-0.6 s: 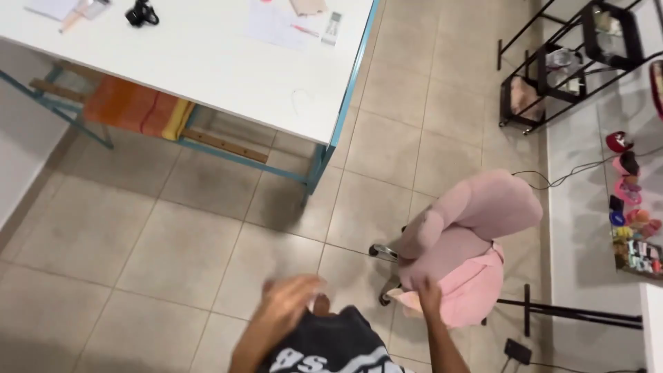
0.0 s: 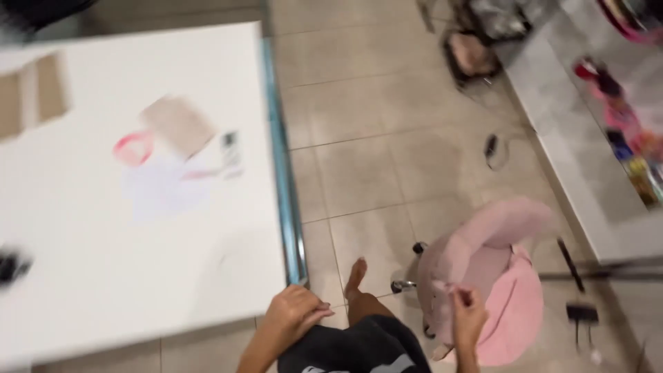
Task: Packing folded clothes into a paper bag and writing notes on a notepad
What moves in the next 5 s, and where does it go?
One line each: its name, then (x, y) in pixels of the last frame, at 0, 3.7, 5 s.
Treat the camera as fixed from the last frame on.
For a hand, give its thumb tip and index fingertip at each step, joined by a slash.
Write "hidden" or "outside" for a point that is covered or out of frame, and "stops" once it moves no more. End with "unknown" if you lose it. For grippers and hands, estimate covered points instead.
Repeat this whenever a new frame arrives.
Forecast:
left hand: (334, 315)/(322, 311) (265, 28)/(263, 35) outside
right hand: (453, 288)/(455, 288) outside outside

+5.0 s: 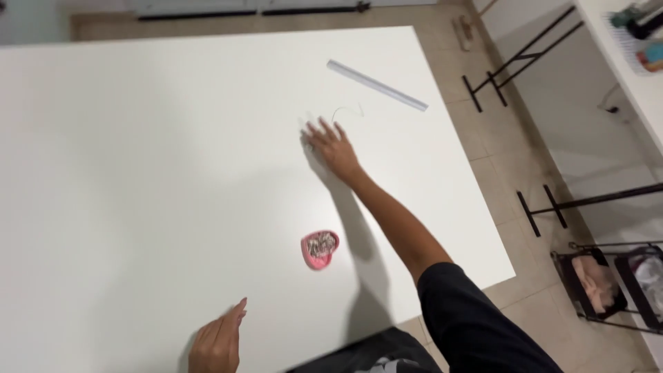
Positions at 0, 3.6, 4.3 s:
left hand: (235, 320)/(245, 303) outside outside
right hand: (323, 148)/(307, 136) outside outside

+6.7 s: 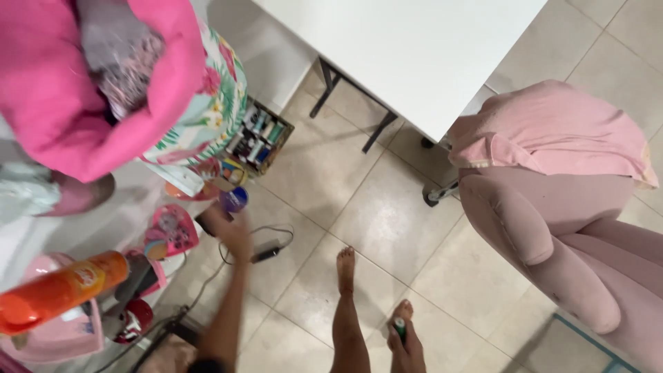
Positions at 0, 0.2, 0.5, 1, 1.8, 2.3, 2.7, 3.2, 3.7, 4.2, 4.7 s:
green thread spool: (399, 327) (353, 281) (314, 225) (258, 144) hidden hidden hidden hidden hidden hidden hidden
left hand: (234, 209)/(215, 207) (335, 264)/(345, 249) (316, 220)/(319, 211) (262, 143)/(257, 133) (257, 152)/(264, 133) unknown
right hand: (390, 325)/(386, 321) (345, 291)/(350, 273) (336, 291)/(344, 261) (374, 326)/(373, 315) (378, 335)/(374, 326) unknown

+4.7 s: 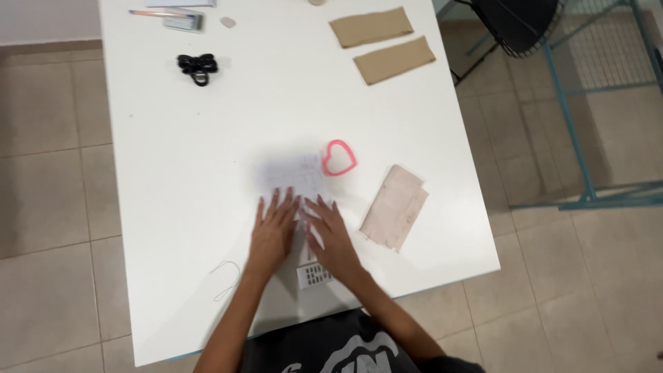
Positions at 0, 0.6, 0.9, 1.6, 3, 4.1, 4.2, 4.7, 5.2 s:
black hair claw clip: (197, 67) (197, 67) (197, 67) (197, 67) (197, 67) (197, 67) (181, 70) outside outside
spiral notepad: (180, 2) (180, 2) (180, 2) (180, 2) outside outside outside outside outside
orange pen with blue cap: (157, 13) (157, 13) (157, 13) (157, 13) (151, 9) outside outside outside outside
white sheet of paper with notes: (295, 192) (304, 204) stops
left hand: (294, 223)/(300, 197) (167, 310)/(167, 289) (43, 341)/(46, 314) outside outside outside outside outside outside
right hand: (307, 232)/(300, 211) (207, 182)/(230, 151) (140, 150)/(159, 122) (144, 100)/(152, 85) (160, 9)/(161, 10) (190, 4)/outside (178, 43)/(201, 46) outside (211, 1)/(227, 8)

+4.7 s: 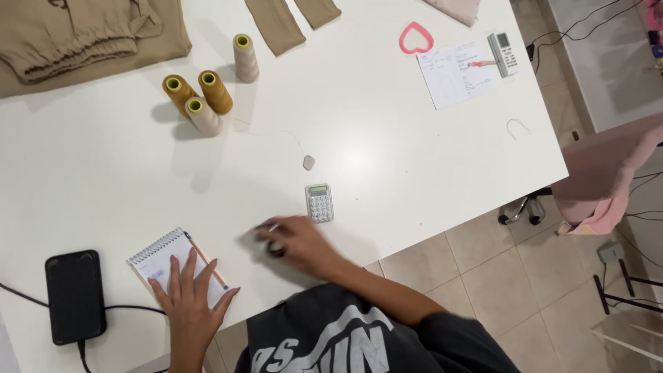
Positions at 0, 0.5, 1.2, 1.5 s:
black hair claw clip: (273, 245) (258, 249) (244, 258) hidden
small grey tailor's chalk: (309, 163) (309, 159) (312, 161) (341, 206)
left hand: (236, 286)/(213, 263) (275, 263)/(259, 239) (324, 233)/(313, 188) (329, 222)/(332, 192)
right hand: (272, 247)/(262, 235) (299, 174)/(303, 155) (314, 162)/(314, 158) (352, 201)/(342, 195)

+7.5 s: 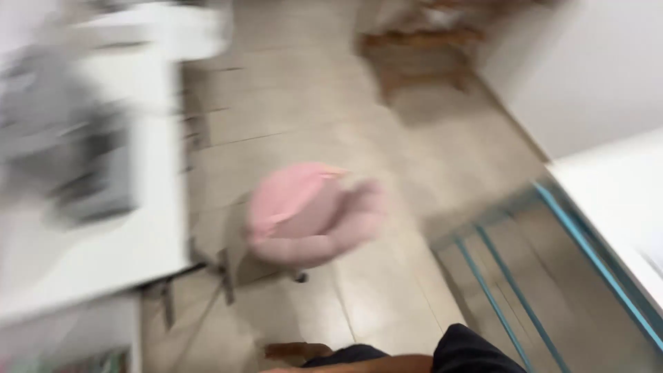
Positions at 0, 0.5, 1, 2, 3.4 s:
black hair claw clip: hidden (527, 302) outside outside (432, 244)
pink pen: hidden outside outside (657, 259) outside

